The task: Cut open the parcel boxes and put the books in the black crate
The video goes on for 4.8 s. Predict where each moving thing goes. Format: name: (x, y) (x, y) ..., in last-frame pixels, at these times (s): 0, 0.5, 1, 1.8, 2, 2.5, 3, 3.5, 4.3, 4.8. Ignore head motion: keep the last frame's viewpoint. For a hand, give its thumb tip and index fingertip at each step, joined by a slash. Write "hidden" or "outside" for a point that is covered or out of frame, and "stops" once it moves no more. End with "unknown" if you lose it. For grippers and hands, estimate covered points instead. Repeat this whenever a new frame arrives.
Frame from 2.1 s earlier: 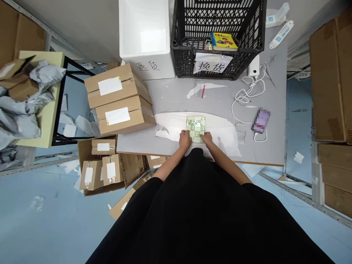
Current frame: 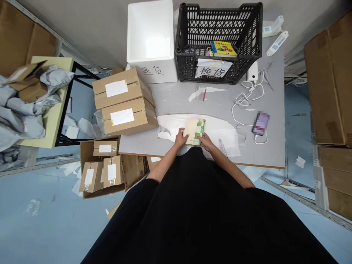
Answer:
green patterned book: (194, 131) (198, 126) (194, 132) (194, 132) (197, 123) (220, 54) (217, 53) (220, 47) stops
translucent white wrapping sheet: (220, 142) (220, 142) (220, 142) (220, 142) (220, 142) (220, 142) (220, 142) (220, 142) (220, 142) (206, 142)
left hand: (188, 136)/(185, 130) (198, 130)/(196, 129) (191, 134)/(188, 133) (190, 132)/(187, 130) (192, 122)/(190, 121) (210, 53)/(210, 57) (212, 54)/(212, 51) (191, 120)/(194, 116) (169, 145)/(171, 143) (169, 148)/(171, 146)
right hand: (196, 136)/(200, 136) (194, 138)/(197, 134) (203, 139)/(203, 136) (199, 137)/(201, 136) (201, 126)/(201, 127) (229, 50)/(227, 54) (226, 54)/(226, 54) (207, 123)/(206, 117) (206, 161)/(203, 160) (215, 148)/(212, 143)

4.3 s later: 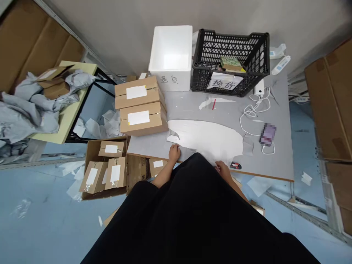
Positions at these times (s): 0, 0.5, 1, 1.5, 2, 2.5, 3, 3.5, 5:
cardboard parcel box with white label: (143, 119) (143, 119) (143, 119) (143, 119) (143, 119) (144, 119) (146, 121) (177, 124) (211, 132)
left hand: (178, 149)/(179, 147) (177, 152)/(179, 150) (173, 153)/(174, 151) (163, 151)/(163, 148) (132, 144)/(132, 141) unknown
right hand: (215, 166)/(212, 166) (225, 154)/(221, 149) (223, 164)/(220, 162) (187, 147)/(184, 145) (167, 127)/(166, 123) (160, 112)/(161, 110) (163, 113)/(161, 115) (198, 120)/(194, 123) (231, 137)/(226, 134)

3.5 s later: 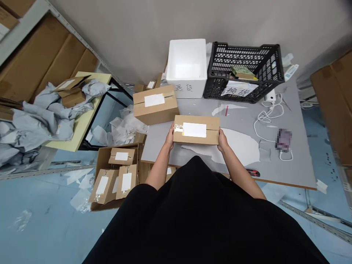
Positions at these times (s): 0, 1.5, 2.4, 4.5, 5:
cardboard parcel box with white label: (196, 130) (229, 138) (234, 145) (235, 137) (232, 143)
left hand: (174, 127)/(176, 121) (211, 138)/(210, 136) (215, 139)/(214, 141) unknown
right hand: (219, 126)/(213, 129) (252, 143)/(245, 140) (260, 138)/(254, 145) (262, 140)/(257, 142) (256, 141)/(251, 149)

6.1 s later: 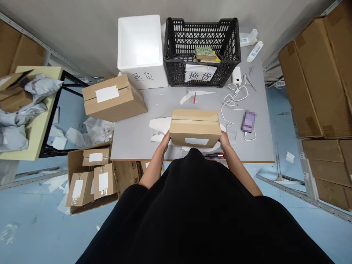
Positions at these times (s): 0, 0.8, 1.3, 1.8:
cardboard parcel box with white label: (195, 128) (196, 136) (196, 129) (196, 129)
left hand: (173, 132)/(177, 131) (175, 126)/(175, 137) (175, 125)/(176, 134) (175, 129)/(178, 134)

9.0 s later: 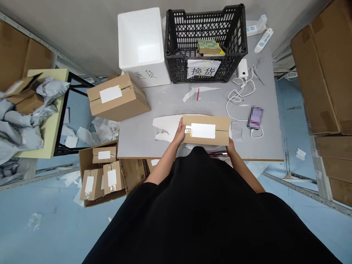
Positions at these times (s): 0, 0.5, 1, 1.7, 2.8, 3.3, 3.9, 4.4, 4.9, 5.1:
red and black utility knife: (219, 154) (215, 155) (220, 153) (192, 132) (193, 128) (194, 128) (203, 129) (225, 130) (236, 131) (237, 131)
left hand: (185, 122)/(183, 116) (184, 122)/(183, 117) (180, 128)/(184, 124) (187, 134)/(180, 116) (186, 134)/(186, 118) stops

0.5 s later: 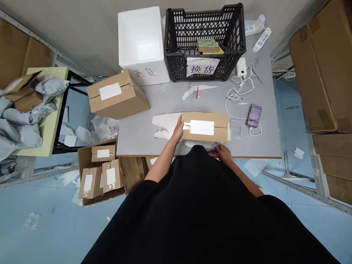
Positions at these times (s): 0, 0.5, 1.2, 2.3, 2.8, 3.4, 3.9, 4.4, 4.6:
red and black utility knife: (214, 152) (219, 149) (192, 127) (192, 123) (193, 123) (202, 124) (223, 126) (235, 127) (236, 126)
left hand: (183, 119)/(182, 114) (180, 125)/(183, 121) (187, 131)/(179, 113) stops
right hand: (217, 154)/(215, 149) (222, 153)/(221, 151) (201, 129)/(190, 125) (199, 127)/(187, 124) (201, 128)/(189, 124) (211, 129)/(198, 123) (234, 132)/(220, 126) (248, 133)/(232, 127) (249, 133)/(233, 127)

